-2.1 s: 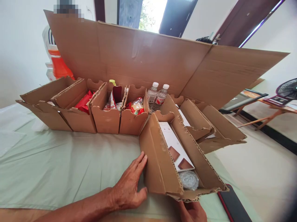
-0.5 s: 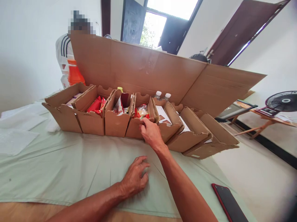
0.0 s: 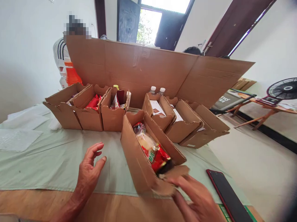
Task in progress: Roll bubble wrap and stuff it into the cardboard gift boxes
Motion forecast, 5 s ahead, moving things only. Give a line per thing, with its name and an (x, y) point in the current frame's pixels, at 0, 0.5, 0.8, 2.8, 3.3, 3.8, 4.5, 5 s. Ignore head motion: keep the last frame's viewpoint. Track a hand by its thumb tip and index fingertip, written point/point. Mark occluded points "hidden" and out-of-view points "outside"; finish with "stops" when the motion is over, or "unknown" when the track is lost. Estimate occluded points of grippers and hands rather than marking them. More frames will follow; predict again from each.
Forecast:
cardboard box with rice cracker pack: (151, 154) (162, 164) (153, 137) (161, 135) stops
small bubble wrap sheet: (19, 139) (19, 139) (19, 139) (19, 139) (15, 134) (89, 163) (117, 169) (119, 169)
left hand: (104, 154)/(103, 145) (131, 170)/(131, 154) (132, 147)/(130, 137) (60, 133)/(67, 126) (29, 135)/(25, 134) (81, 191)/(87, 190) (96, 193)/(104, 174) (104, 178)/(109, 164)
right hand: (172, 182)/(164, 178) (179, 197)/(181, 185) (168, 155)/(169, 152) unknown

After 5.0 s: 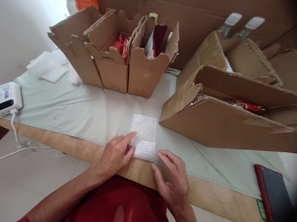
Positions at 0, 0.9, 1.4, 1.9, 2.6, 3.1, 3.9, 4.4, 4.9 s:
cardboard box with rice cracker pack: (227, 114) (227, 114) (227, 114) (227, 114) (227, 114) (244, 120) (248, 120) (273, 121) (242, 139)
small bubble wrap sheet: (143, 138) (144, 135) (143, 141) (143, 143) (179, 165) outside (254, 138) (270, 135) (268, 155)
left hand: (131, 144)/(136, 133) (134, 141)/(140, 136) (134, 141)/(139, 136) (133, 148)/(126, 128) (168, 157)/(169, 138) (221, 123)/(250, 120) (208, 131)/(234, 135) (196, 124)/(214, 91) (184, 146)/(179, 125)
right hand: (157, 163)/(155, 152) (152, 154)/(146, 148) (153, 154)/(149, 146) (153, 149)/(149, 143) (185, 177)/(177, 167) outside (257, 131)/(262, 141) outside (254, 172)/(246, 170)

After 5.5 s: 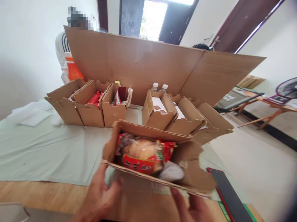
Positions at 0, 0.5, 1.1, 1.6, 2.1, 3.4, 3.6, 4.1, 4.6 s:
cardboard box with rice cracker pack: (153, 160) (152, 139) (153, 136) (151, 136) (137, 103) stops
cardboard box with maroon and white pouch: (116, 106) (116, 106) (116, 106) (116, 106) (116, 106) (116, 106) (115, 106) (124, 152) (144, 168)
left hand: (118, 168)/(115, 151) (125, 144)/(119, 129) (141, 169)/(136, 139) (140, 170)/(135, 140) (120, 138)/(121, 133) (130, 158)/(135, 149) (121, 142)/(125, 140) (88, 154)/(89, 147) (104, 181)/(108, 165)
right hand: (172, 183)/(174, 174) (168, 174)/(170, 164) (162, 162)/(161, 158) (160, 165)/(160, 165) (145, 146)/(143, 149) (121, 113)/(121, 101) (121, 110)/(117, 110) (156, 167)/(148, 163) (163, 191)/(161, 173)

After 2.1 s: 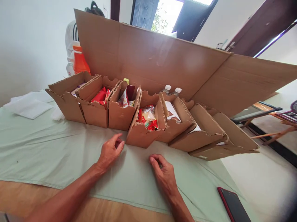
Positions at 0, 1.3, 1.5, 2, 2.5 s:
cardboard box with maroon and white pouch: (124, 108) (124, 108) (122, 106) (131, 166) (150, 183)
left hand: (124, 142)/(125, 136) (133, 166)/(140, 156) (126, 147)/(130, 146) (88, 159)/(89, 151) (104, 194)/(109, 173)
right hand: (152, 155)/(149, 158) (130, 115)/(130, 102) (129, 112)/(124, 111) (171, 192)/(161, 187) (171, 214)/(168, 190)

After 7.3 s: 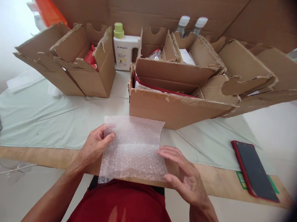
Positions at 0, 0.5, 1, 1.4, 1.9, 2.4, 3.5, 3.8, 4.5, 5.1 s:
large bubble wrap sheet: (133, 150) (133, 155) (133, 158) (132, 157) (133, 154) (132, 156) (133, 148) (133, 149) (119, 150) (120, 148)
left hand: (116, 134)/(118, 128) (118, 136)/(118, 132) (128, 144)/(130, 130) (128, 146)/(130, 131) (125, 147)/(128, 133) (96, 181)/(111, 160) (109, 150)/(107, 140) (109, 148)/(108, 150) (101, 152)/(109, 145) (108, 171)/(117, 163)
right hand: (163, 172)/(159, 154) (149, 181)/(143, 170) (136, 146)/(131, 137) (154, 147)/(150, 137) (174, 172)/(171, 158) (158, 180)/(147, 173) (156, 146)/(162, 137) (153, 141)/(155, 143) (136, 171)/(127, 163) (143, 184)/(143, 152)

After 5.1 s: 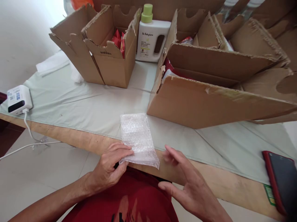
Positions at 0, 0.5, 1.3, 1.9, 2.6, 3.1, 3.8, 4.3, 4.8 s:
large bubble wrap sheet: (138, 139) (137, 136) (136, 135) (136, 132) (133, 141) (151, 164) (172, 160) (192, 164) hidden
left hand: (125, 159)/(135, 153) (123, 148)/(128, 143) (123, 137)/(129, 132) (129, 137)/(133, 131) (136, 147)/(127, 124) (151, 168)/(144, 129) (174, 177)/(175, 148) (184, 176)/(197, 157) (217, 91)/(205, 75)
right hand: (160, 177)/(164, 146) (145, 148)/(139, 141) (146, 152)/(134, 150) (143, 138)/(140, 136) (145, 149)/(139, 143) (154, 175)/(152, 142) (185, 164)/(186, 144) (206, 173)/(201, 155) unknown

